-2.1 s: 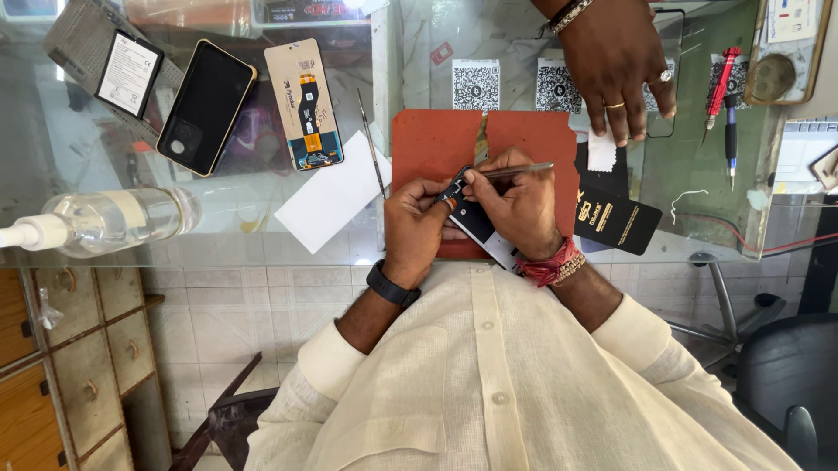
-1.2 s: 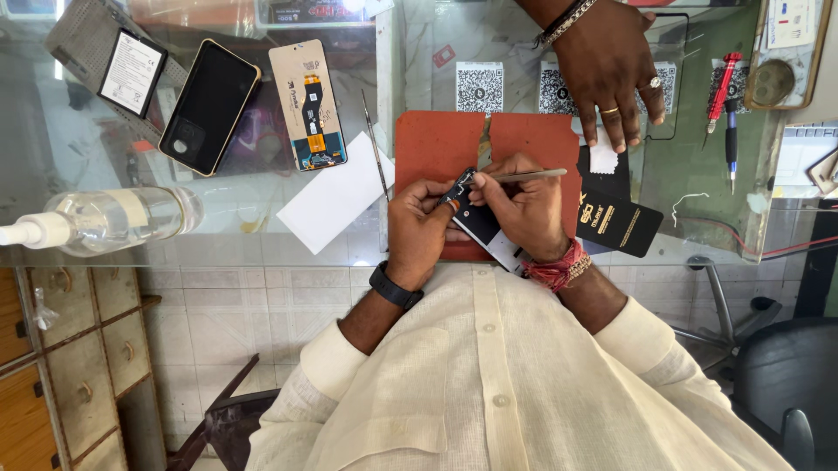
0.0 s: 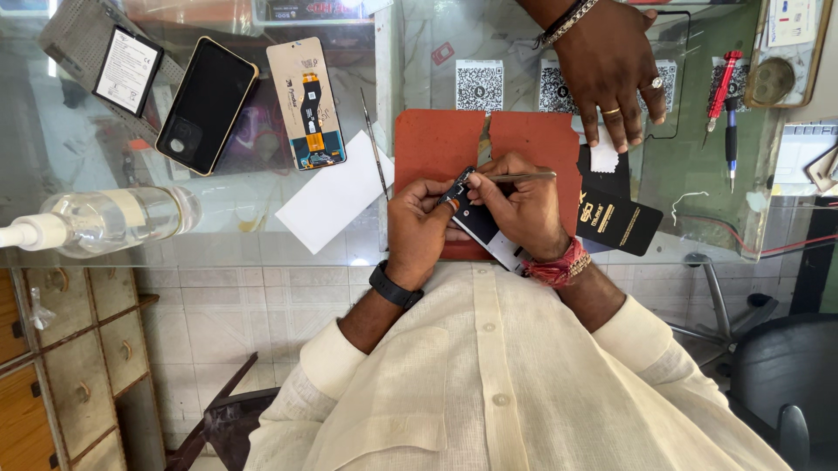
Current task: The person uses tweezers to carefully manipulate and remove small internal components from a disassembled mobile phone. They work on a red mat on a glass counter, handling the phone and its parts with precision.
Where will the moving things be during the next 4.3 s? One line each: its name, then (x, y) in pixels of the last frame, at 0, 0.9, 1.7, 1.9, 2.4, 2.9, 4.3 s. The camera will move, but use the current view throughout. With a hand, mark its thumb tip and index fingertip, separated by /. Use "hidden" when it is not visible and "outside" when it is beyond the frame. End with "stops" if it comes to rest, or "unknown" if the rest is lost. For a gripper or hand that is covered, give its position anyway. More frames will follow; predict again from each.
metal tweezers: (515, 178) (518, 175) (500, 169) (497, 196) (481, 215) (479, 207) (547, 133)
left hand: (453, 199)/(458, 187) (454, 198)/(457, 187) (456, 200)/(459, 186) (458, 197)/(460, 186) (460, 197)/(461, 185) (460, 196)/(463, 187) (453, 200)/(446, 171)
right hand: (474, 178)/(480, 183) (476, 177)/(479, 179) (496, 174)/(485, 164) (475, 181)/(462, 171) (479, 189)/(461, 177) (468, 193)/(469, 180) (528, 140)/(519, 145)

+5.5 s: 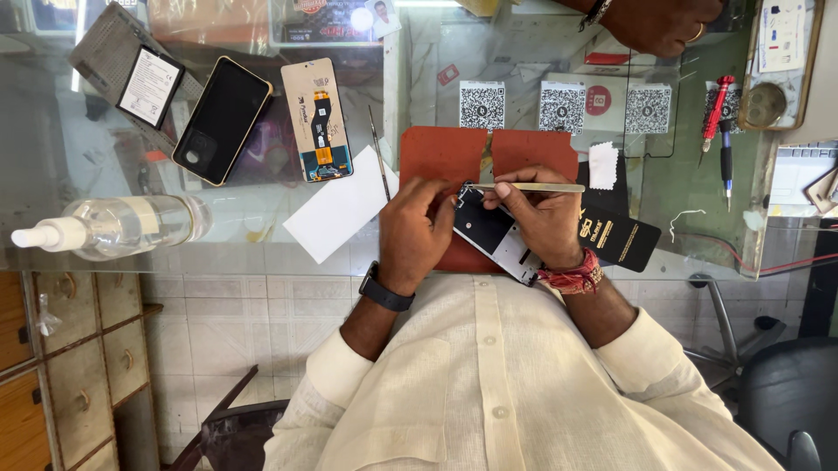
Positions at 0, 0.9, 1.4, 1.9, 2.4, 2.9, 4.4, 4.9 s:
metal tweezers: (526, 187) (533, 183) (522, 189) (511, 204) stops
left hand: (449, 199)/(450, 184) (412, 167)/(414, 176) (446, 205)/(442, 189) (451, 212)/(452, 201) stops
right hand: (503, 186)/(501, 181) (510, 181)/(506, 181) (493, 192)/(492, 179) (476, 205)/(481, 196) (470, 210)/(471, 200) (474, 208)/(478, 200) stops

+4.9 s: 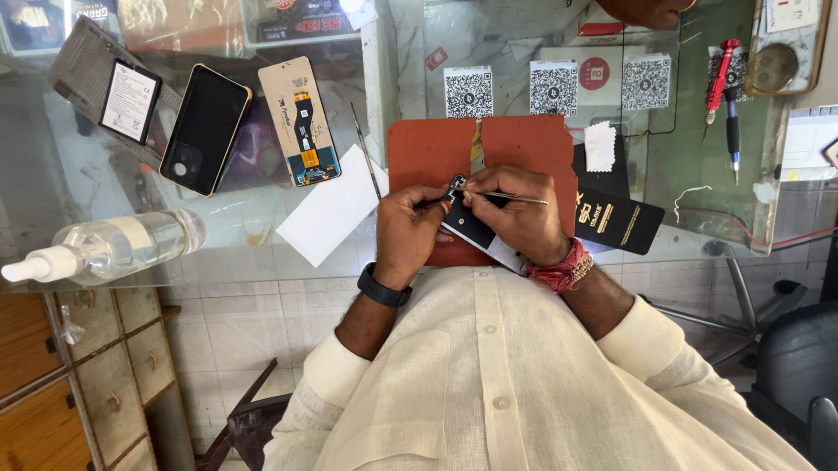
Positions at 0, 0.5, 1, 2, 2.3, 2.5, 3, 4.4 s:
metal tweezers: (504, 196) (504, 197) (505, 191) (505, 191) (504, 182) (505, 178) (507, 188) (504, 185)

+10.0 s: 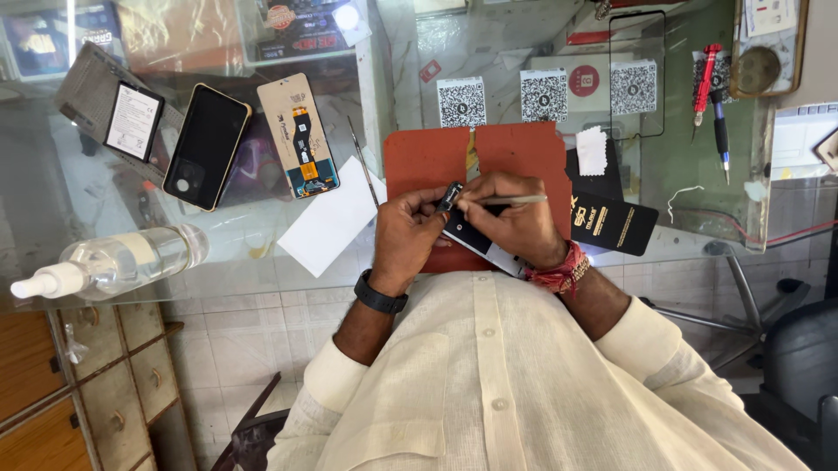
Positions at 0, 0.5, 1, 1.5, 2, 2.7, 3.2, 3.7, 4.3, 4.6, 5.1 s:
disassembled phone body: (486, 232) (485, 232) (486, 230) (486, 210) (492, 217) (504, 216) (502, 218) (503, 218) (504, 220) (503, 227) (499, 230)
metal tweezers: (503, 200) (500, 201) (509, 193) (599, 184) (481, 255) (526, 172) (503, 196) (502, 212) (525, 191) (503, 192) (496, 195)
left hand: (446, 212)/(449, 191) (445, 214)/(446, 190) (445, 214)/(446, 190) (430, 218)/(438, 187) (444, 217)/(447, 188) (450, 219)/(448, 192) (448, 222)/(454, 199) (449, 223)/(455, 203) (450, 224)/(448, 194) (450, 221)/(451, 204) (446, 224)/(448, 214)
right hand: (462, 201)/(468, 196) (460, 203)/(466, 200) (471, 191)/(473, 188) (573, 169)/(559, 159) (480, 226)/(452, 193) (516, 182)/(510, 176) (471, 210)/(469, 198) (466, 218)/(469, 210) (481, 202)/(484, 194) (470, 205)/(468, 195) (461, 211)/(462, 203)

